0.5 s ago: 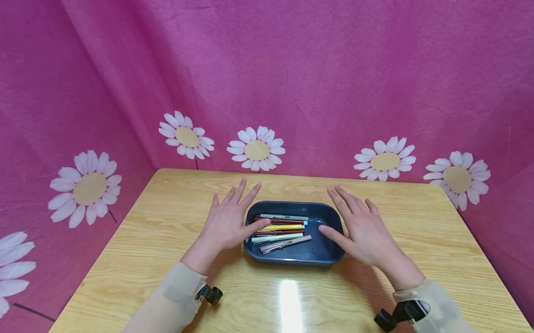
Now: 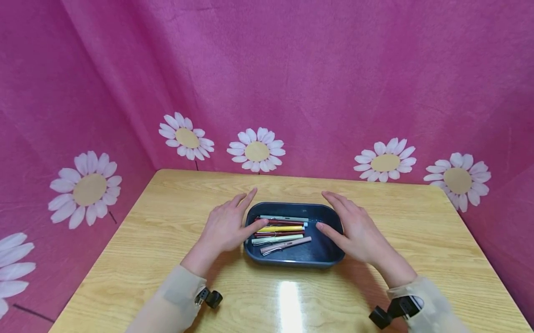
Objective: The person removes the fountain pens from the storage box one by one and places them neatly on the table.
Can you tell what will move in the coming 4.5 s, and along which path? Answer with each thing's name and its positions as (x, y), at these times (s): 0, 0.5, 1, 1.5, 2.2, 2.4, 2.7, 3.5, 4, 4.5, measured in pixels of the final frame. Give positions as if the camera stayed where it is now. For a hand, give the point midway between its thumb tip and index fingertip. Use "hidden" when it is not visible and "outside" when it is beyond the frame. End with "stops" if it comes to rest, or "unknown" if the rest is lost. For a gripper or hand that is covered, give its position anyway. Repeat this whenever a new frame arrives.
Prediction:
right hand: (321, 207) (314, 208) (309, 209) (305, 209) (298, 213) (297, 214) (292, 216) (285, 220) stops

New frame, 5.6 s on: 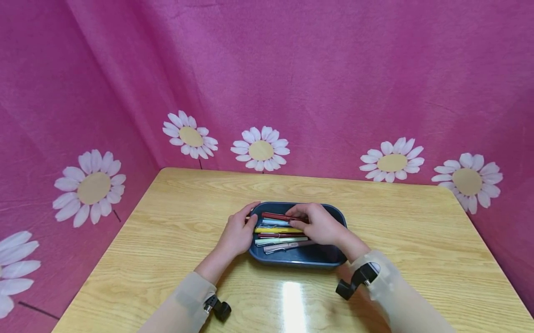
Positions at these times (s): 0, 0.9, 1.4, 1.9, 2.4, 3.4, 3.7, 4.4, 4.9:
dark red fountain pen: (287, 217) (313, 214) (330, 214) (350, 211) (370, 213) (384, 225) (383, 228) stops
right hand: (290, 217) (316, 215) (332, 214) (349, 212) (366, 213) (377, 224) stops

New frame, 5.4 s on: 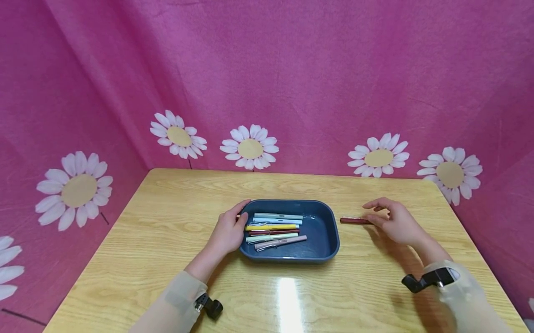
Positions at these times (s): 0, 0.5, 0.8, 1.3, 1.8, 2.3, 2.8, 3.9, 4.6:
right hand: (364, 210) (350, 206) (340, 208) (321, 210) (304, 210) (293, 213) (284, 216) (276, 225) (277, 224)

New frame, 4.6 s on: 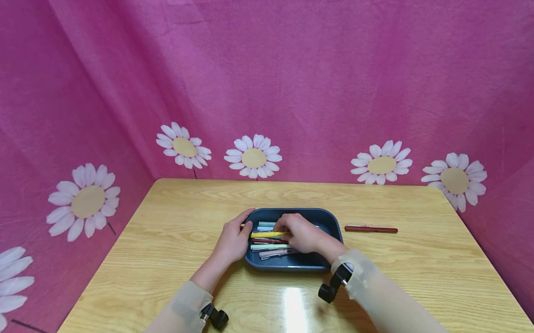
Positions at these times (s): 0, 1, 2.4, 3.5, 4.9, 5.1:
yellow fountain pen: (277, 234) (292, 224) (341, 226) (379, 231) (378, 238) (378, 239)
right hand: (281, 231) (296, 223) (341, 226) (374, 230) (375, 236) (374, 236)

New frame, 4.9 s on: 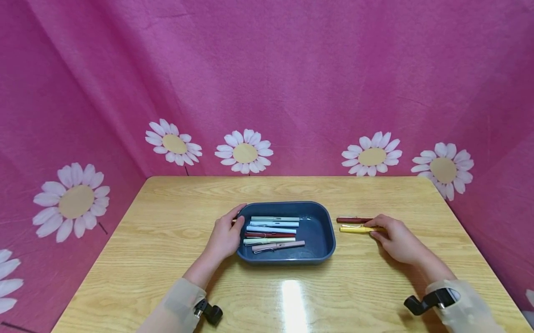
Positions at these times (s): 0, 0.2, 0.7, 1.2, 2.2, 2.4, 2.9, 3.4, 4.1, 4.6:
right hand: (366, 227) (365, 228) (366, 228) (366, 227) (355, 217) (350, 215) (333, 213) (317, 216) (294, 224) (285, 230)

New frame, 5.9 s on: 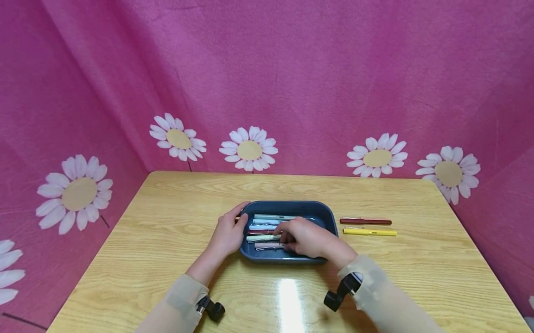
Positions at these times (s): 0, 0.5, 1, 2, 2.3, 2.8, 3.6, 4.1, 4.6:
pale pink fountain pen: (279, 245) (280, 242) (279, 235) (293, 229) (305, 226) (326, 224) (355, 227) (368, 233) (372, 243)
right hand: (281, 238) (282, 237) (282, 233) (297, 228) (309, 226) (328, 224) (354, 227) (367, 233) (371, 239)

